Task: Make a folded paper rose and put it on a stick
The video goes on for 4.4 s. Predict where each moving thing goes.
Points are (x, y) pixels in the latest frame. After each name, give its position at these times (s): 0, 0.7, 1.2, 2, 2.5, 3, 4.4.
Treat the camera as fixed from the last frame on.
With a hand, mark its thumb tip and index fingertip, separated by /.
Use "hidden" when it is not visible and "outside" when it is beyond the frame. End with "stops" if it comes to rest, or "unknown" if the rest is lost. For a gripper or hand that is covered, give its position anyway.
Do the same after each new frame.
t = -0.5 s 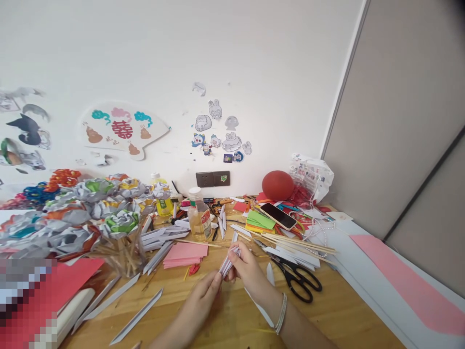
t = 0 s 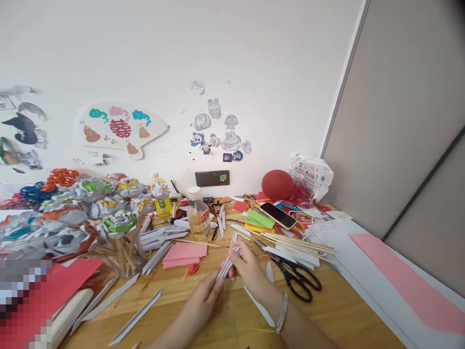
bundle of folded white paper strips: (227, 265) (228, 262) (226, 264) (225, 264) (222, 266) (223, 266) (218, 268)
left hand: (227, 276)/(232, 281) (217, 278)/(221, 265) (221, 277)/(222, 275) (209, 278)/(216, 278) (209, 278)/(215, 266) (225, 276)/(224, 289) (222, 266)/(223, 283)
right hand: (228, 248)/(229, 254) (231, 244)/(233, 251) (232, 244)/(232, 251) (223, 253)/(227, 256) (219, 258)/(222, 261) (220, 260)/(221, 264) (225, 253)/(223, 247)

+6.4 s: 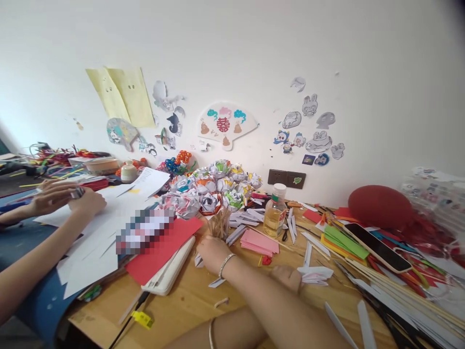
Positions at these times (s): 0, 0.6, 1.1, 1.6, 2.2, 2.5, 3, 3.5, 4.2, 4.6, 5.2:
bundle of folded white paper strips: hidden hidden (293, 259) (303, 274) (303, 281) (298, 260) (316, 284) (320, 286) (323, 278) (330, 291) (323, 287)
black elastic band: hidden hidden (308, 270) (314, 273) (321, 275) (324, 276) (326, 287) (325, 287) (320, 283) (314, 288) (340, 278)
right hand: (203, 254)/(199, 255) (190, 251)/(190, 250) (307, 272)/(308, 278) (321, 274)/(322, 279) (310, 306)/(304, 312) (317, 280)/(309, 258) (313, 297)/(302, 258) (318, 291)/(297, 266) (317, 286)/(301, 264) (311, 262)/(302, 249) (339, 275)/(320, 260)

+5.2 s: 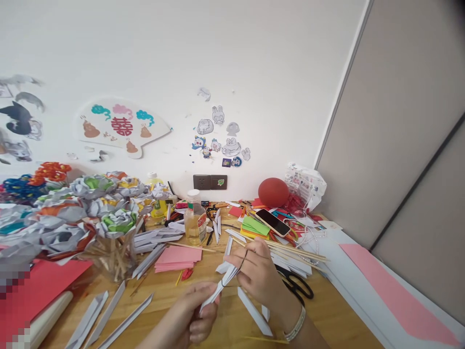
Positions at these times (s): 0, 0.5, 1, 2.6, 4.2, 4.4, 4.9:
bundle of folded white paper strips: (222, 286) (235, 306) (231, 286) (225, 288) (221, 286) (226, 293) (220, 271)
black elastic band: (238, 269) (235, 293) (228, 288) (220, 293) (223, 283) (223, 291) (217, 275)
left hand: (220, 285)/(214, 304) (228, 305)/(216, 330) (230, 296)/(226, 315) (225, 304)/(225, 298) (216, 280)/(211, 292) (223, 298)/(216, 309) (219, 275)/(215, 289)
right hand: (240, 265)/(223, 259) (221, 312)/(204, 284) (209, 297)/(194, 285) (206, 295)/(194, 289) (226, 269)/(227, 268) (226, 271)/(228, 272) (219, 267)/(214, 268)

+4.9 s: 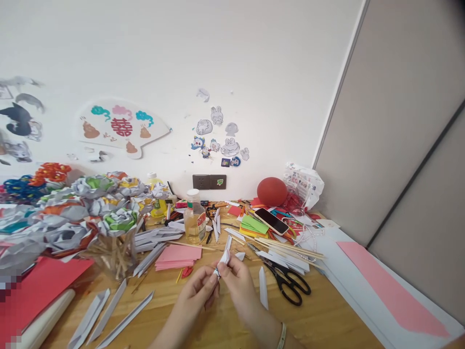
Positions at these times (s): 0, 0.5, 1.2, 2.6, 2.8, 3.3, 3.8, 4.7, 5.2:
bundle of folded white paper strips: (219, 269) (220, 263) (222, 269) (223, 270) (222, 267) (226, 270) (220, 269) (218, 279) (221, 278)
left hand: (218, 272)/(214, 286) (220, 277)/(221, 285) (222, 287)/(227, 279) (226, 281)/(223, 290) (225, 283)/(222, 292) (226, 283)/(224, 294) (220, 281)/(219, 293) (220, 277)/(215, 293) (222, 276)/(215, 295)
right hand: (218, 265)/(213, 266) (213, 269)/(214, 264) (220, 260)/(211, 269) (224, 268)/(218, 270) (217, 283)/(215, 275) (224, 269)/(219, 270) (222, 268)/(211, 270) (224, 268)/(218, 265) (223, 268)/(220, 277)

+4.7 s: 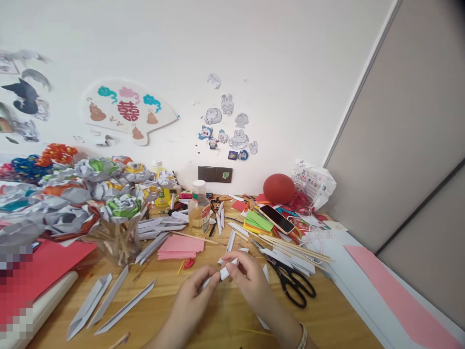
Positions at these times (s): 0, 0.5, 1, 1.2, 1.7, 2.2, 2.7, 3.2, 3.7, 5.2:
black elastic band: hidden hidden hidden hidden hidden (226, 273) (217, 264) (219, 271) stops
left hand: (224, 272)/(218, 287) (226, 271)/(218, 289) (220, 278)/(220, 285) (220, 279)/(217, 288) (213, 281)/(224, 274) (231, 277)/(233, 278) (224, 269)/(225, 263) (226, 274)/(229, 269) (218, 306)/(228, 287) (218, 273)/(221, 271)
right hand: (228, 263)/(222, 259) (227, 263)/(223, 272) (225, 262)/(222, 271) (226, 259)/(225, 271) (225, 253)/(227, 265) (232, 253)/(229, 244) (222, 275)/(226, 258) (224, 286)/(223, 266) (225, 277)/(223, 270) (220, 280)/(221, 271)

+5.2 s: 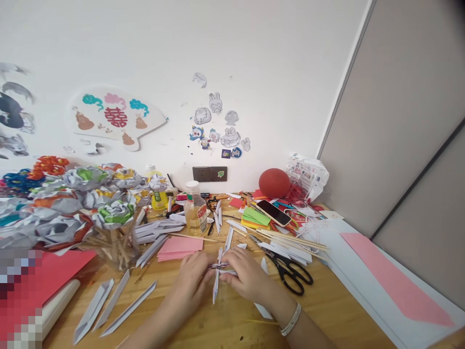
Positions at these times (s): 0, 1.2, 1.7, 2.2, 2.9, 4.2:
bundle of folded white paper strips: (218, 270) (217, 277) (216, 268) (215, 260) (224, 266) (217, 266)
left hand: (216, 270)/(220, 268) (209, 275)/(216, 281) (210, 270)/(213, 260) (215, 263)/(215, 267) (207, 257)/(206, 253) (217, 267)/(215, 266)
right hand: (219, 277)/(220, 268) (224, 274)/(223, 287) (223, 272)/(219, 276) (230, 254)/(226, 252) (231, 250)/(232, 246) (222, 267)/(220, 263)

